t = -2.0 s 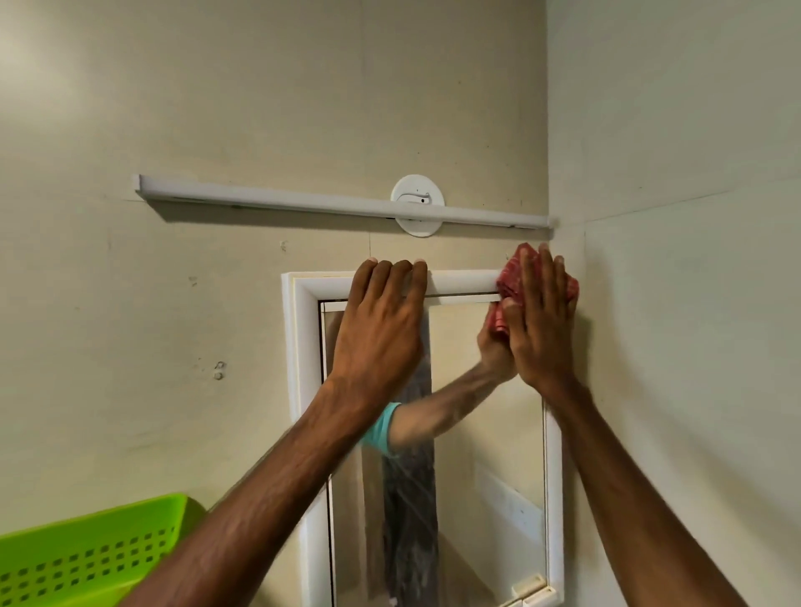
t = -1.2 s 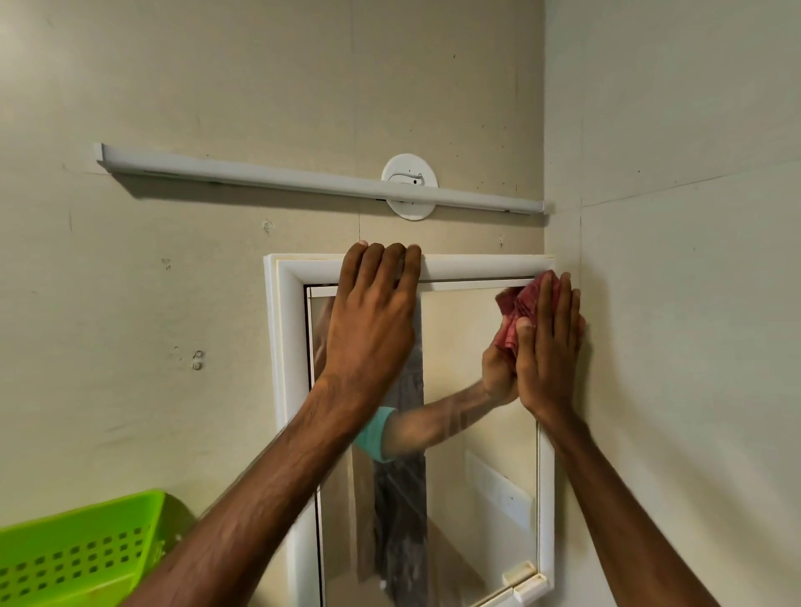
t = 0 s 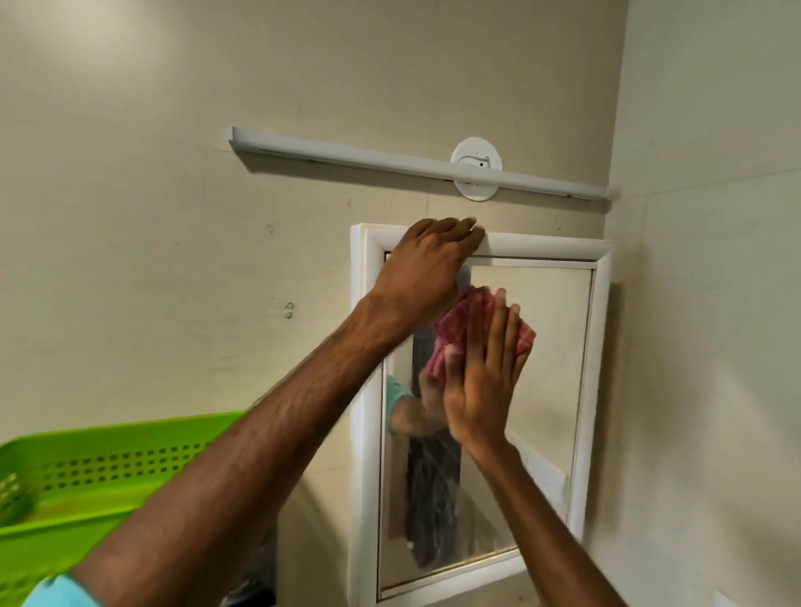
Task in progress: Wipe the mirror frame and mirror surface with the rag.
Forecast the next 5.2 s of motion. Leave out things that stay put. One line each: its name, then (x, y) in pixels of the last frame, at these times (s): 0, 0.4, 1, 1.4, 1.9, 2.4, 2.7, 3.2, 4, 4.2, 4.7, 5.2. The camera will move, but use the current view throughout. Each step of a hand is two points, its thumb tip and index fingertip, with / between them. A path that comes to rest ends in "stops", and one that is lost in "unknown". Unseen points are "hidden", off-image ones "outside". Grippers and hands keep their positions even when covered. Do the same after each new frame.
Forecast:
red checkered rag: (481, 335) (402, 329) (385, 411) (404, 343) (421, 426) (528, 392) (470, 398) (520, 401) (566, 456) (572, 417) (549, 454) (425, 483)
left hand: (443, 270)/(478, 224) (370, 239)/(383, 217) (375, 245)/(380, 214) (382, 265)/(368, 215) (400, 336)/(390, 278) (401, 342)/(388, 281) (415, 349)/(410, 297) (413, 353)/(412, 300) (418, 355)/(417, 305) stops
right hand: (456, 342)/(483, 302) (370, 346)/(390, 293) (350, 432)/(376, 376) (343, 357)/(385, 306) (377, 446)/(395, 393) (504, 390)/(537, 358) (437, 420)/(460, 369) (490, 404)/(520, 368) (548, 453)/(580, 424) (552, 414)/(583, 386) (527, 450)/(561, 426) (392, 502)/(415, 452)

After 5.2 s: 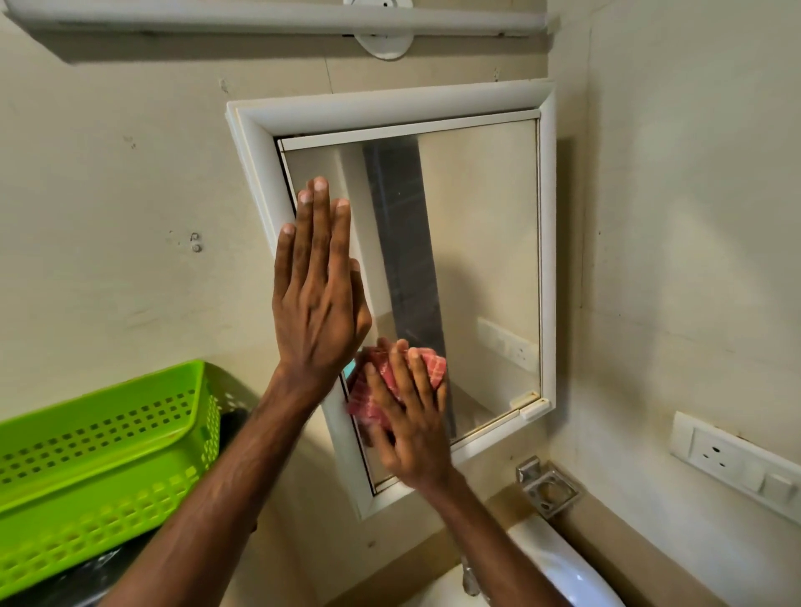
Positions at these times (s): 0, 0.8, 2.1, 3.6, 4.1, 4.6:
red checkered rag: (394, 386) (359, 402) (366, 481) (506, 419) (524, 382) (540, 392)
left hand: (343, 258)/(331, 199) (342, 274)/(333, 206) (352, 306)/(338, 244) (416, 339)/(404, 277) (438, 356)/(433, 296) (500, 359)/(473, 303)
right hand: (366, 410)/(377, 359) (322, 422)/(338, 367) (335, 498)/(377, 452) (490, 422)/(533, 415) (504, 385)/(538, 362) (520, 398)/(554, 379)

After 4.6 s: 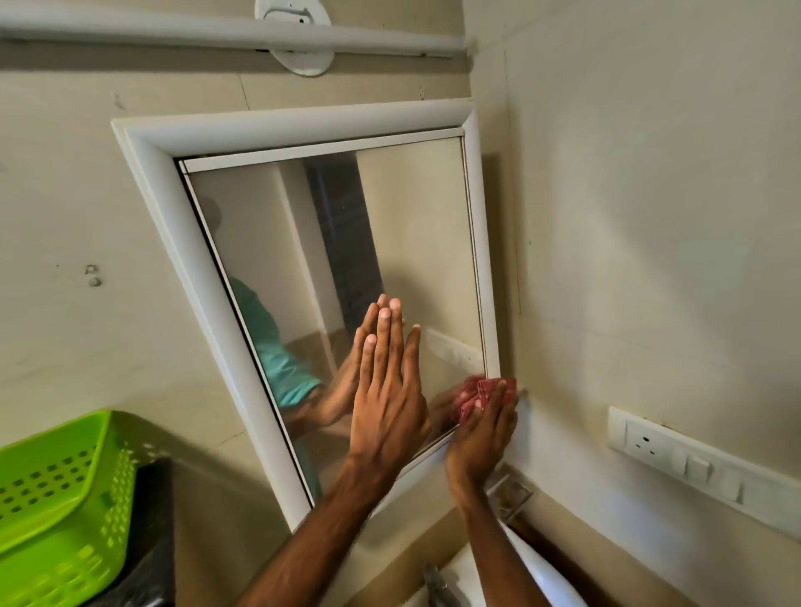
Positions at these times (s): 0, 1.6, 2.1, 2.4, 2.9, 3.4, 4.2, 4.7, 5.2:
red checkered rag: (488, 400) (390, 447) (438, 412) (350, 498) (294, 342) (321, 314) (344, 166) (445, 411) (420, 176)
left hand: (439, 379)/(411, 322) (313, 433)/(285, 379) (286, 472)/(224, 401) (277, 488)/(219, 404) (235, 399)/(205, 348) (203, 317)/(163, 273) (231, 274)/(167, 191) (302, 292)/(272, 203) (330, 288)/(310, 196)
right hand: (470, 409)/(500, 387) (291, 535)/(323, 483) (419, 420)/(451, 390) (325, 538)/(341, 479) (251, 393)/(266, 324) (286, 325)/(343, 287) (319, 167)/(366, 132) (436, 414)/(475, 401) (395, 172)/(439, 145)

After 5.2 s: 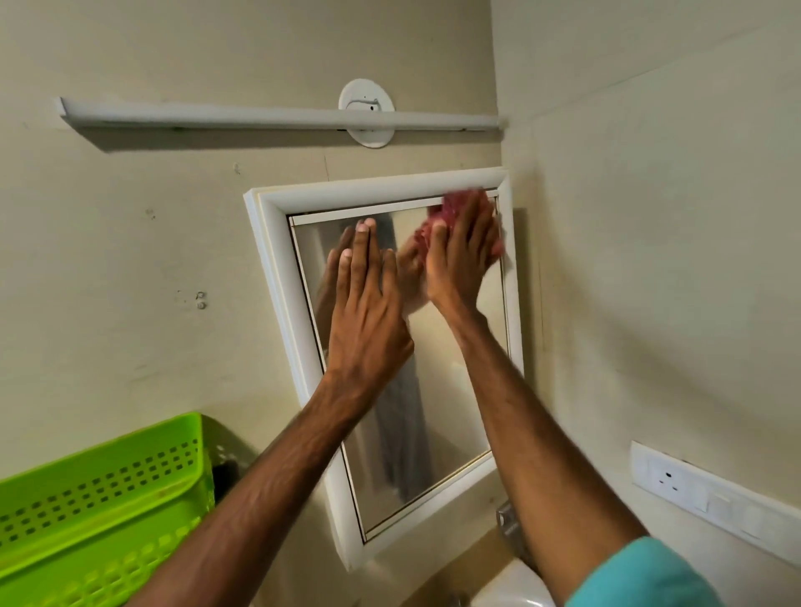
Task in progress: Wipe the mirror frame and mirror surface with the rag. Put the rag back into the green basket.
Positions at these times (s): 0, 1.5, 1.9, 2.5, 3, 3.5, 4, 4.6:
red checkered rag: (464, 228) (520, 376) (524, 415) (489, 479) (451, 489) (281, 436) (96, 426) (84, 491)
left hand: (391, 317)/(382, 243) (429, 338)/(422, 274) (432, 358)/(431, 293) (467, 397)/(444, 342) (420, 490)/(406, 460) (155, 488)/(155, 472) (36, 505)/(23, 528) (39, 511)/(42, 494)
right hand: (444, 225)/(480, 203) (497, 381)/(530, 369) (519, 411)/(529, 409) (490, 444)/(492, 460) (451, 452)/(432, 451) (280, 378)/(263, 393) (67, 344)/(94, 374) (41, 492)/(84, 492)

